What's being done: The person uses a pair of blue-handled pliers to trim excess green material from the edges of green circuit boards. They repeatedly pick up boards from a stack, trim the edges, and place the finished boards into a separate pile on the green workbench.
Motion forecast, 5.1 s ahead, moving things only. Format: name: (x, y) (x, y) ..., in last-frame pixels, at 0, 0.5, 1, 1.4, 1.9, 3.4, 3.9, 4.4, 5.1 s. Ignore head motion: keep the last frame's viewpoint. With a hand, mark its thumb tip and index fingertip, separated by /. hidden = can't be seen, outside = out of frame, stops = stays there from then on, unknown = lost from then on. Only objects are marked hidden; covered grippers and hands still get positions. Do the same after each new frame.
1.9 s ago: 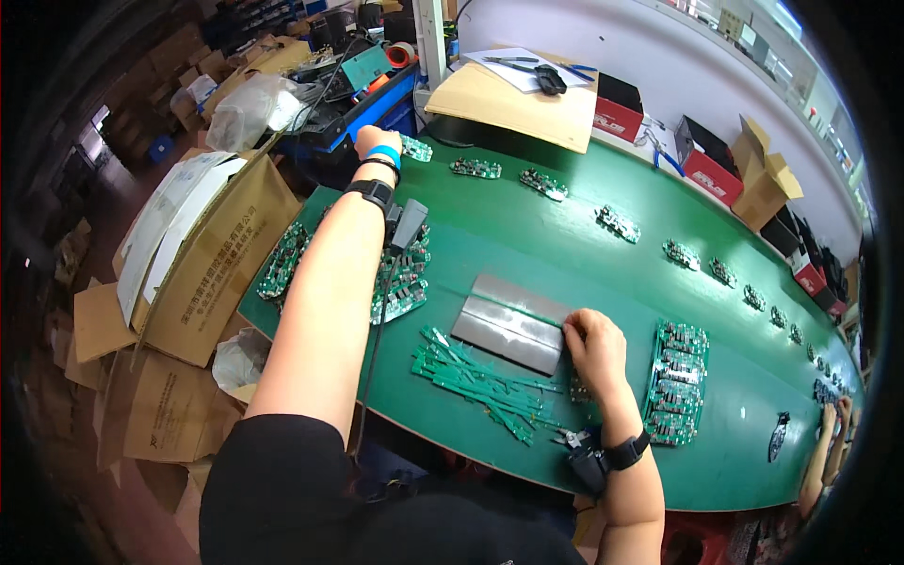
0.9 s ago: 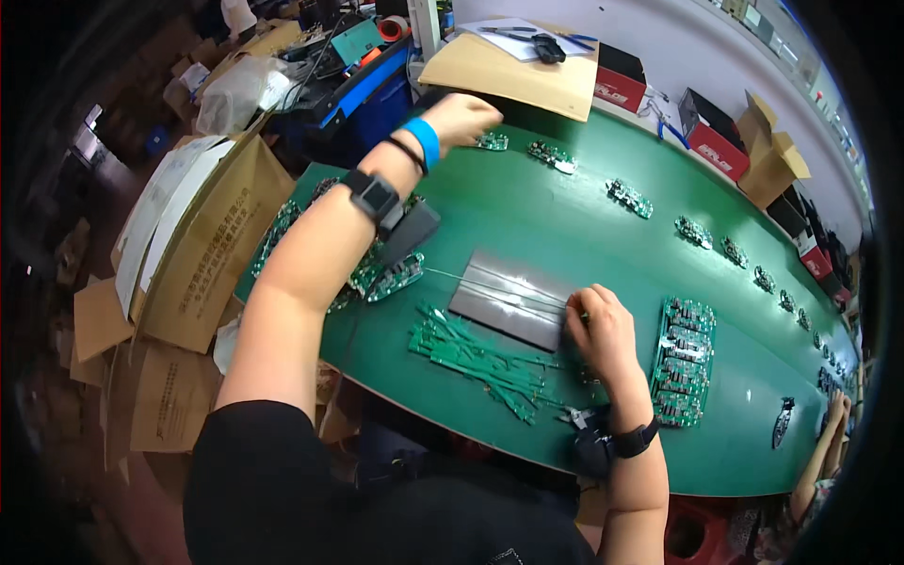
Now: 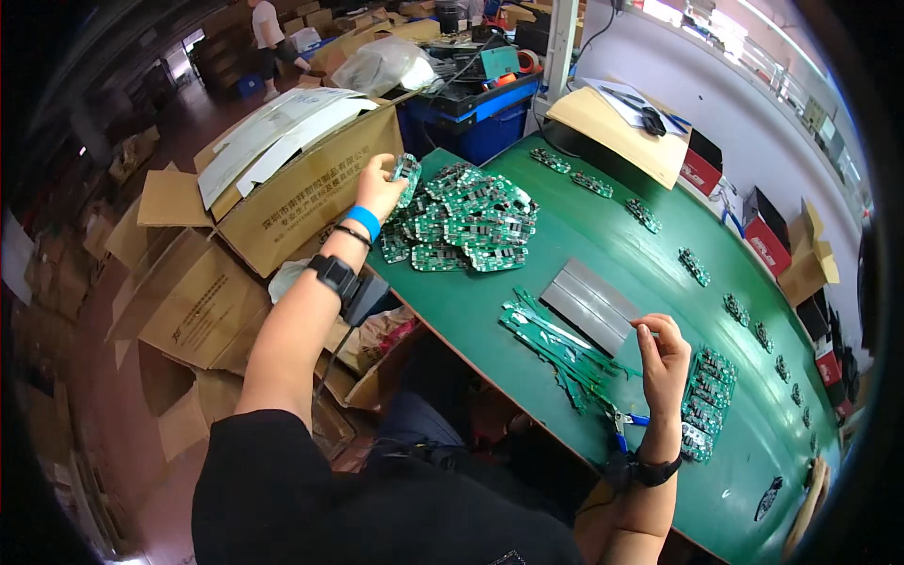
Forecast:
blue-handled pliers: (621, 425) (621, 425) (621, 425) (621, 425) (650, 424) (594, 360) stops
green four-board circuit panel: (708, 403) (705, 400) (711, 404) (583, 342) (520, 328) (532, 370) stops
left hand: (406, 181)/(395, 159) (419, 190)/(411, 175) (550, 323)/(559, 320) (564, 327)/(585, 314) (492, 293)/(530, 303) (516, 329)/(554, 351) (522, 336)/(554, 338) (525, 333)/(558, 335) (519, 334)/(552, 341)
right hand: (640, 328)/(637, 327) (680, 430)/(735, 402) (691, 428)/(740, 410) (591, 431)/(609, 381) (639, 440)/(663, 417) (593, 389)/(617, 343) (596, 396)/(620, 347) stops

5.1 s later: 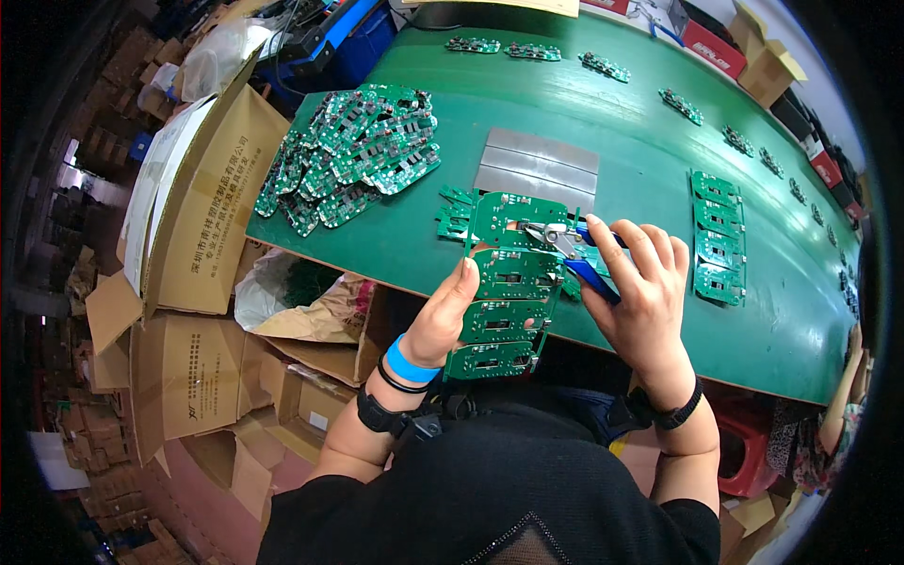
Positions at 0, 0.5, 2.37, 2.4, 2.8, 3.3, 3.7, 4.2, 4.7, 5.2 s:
blue-handled pliers: (572, 247) (571, 248) (594, 260) (600, 259) (552, 270) (551, 270) (551, 271) (552, 271) (577, 263) (598, 260)
green four-board circuit panel: (507, 285) (506, 286) (477, 268) (479, 266) (499, 264) (498, 264) (499, 266) (499, 264) (474, 272) (481, 260)
left hand: (464, 255)/(513, 239) (466, 256)/(509, 237) (400, 230)/(491, 219) (400, 229)/(491, 219) (429, 227)/(509, 228) (446, 230)/(505, 221) (446, 229)/(505, 219) (434, 225)/(508, 224) (410, 227)/(490, 217) (407, 217)/(493, 208)
right hand: (590, 287)/(593, 219) (589, 289)/(595, 217) (598, 291)/(611, 239) (605, 288)/(621, 236) (568, 306)/(571, 237) (571, 300)/(573, 239) (571, 306)/(572, 239) (571, 303)/(570, 246) (586, 292)/(592, 241) (605, 291)/(621, 236)

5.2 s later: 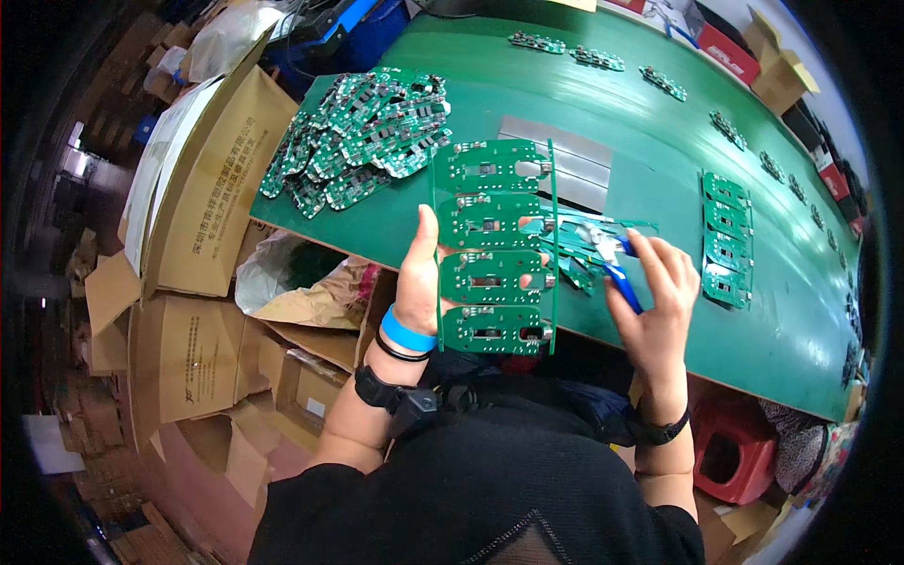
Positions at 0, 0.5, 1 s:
blue-handled pliers: (612, 256) (549, 287) (548, 286)
left hand: (419, 201)/(507, 196) (432, 189)/(512, 192) (438, 189)/(513, 192)
right hand: (616, 286)/(635, 233) (568, 320)/(568, 257) (568, 319)/(565, 258)

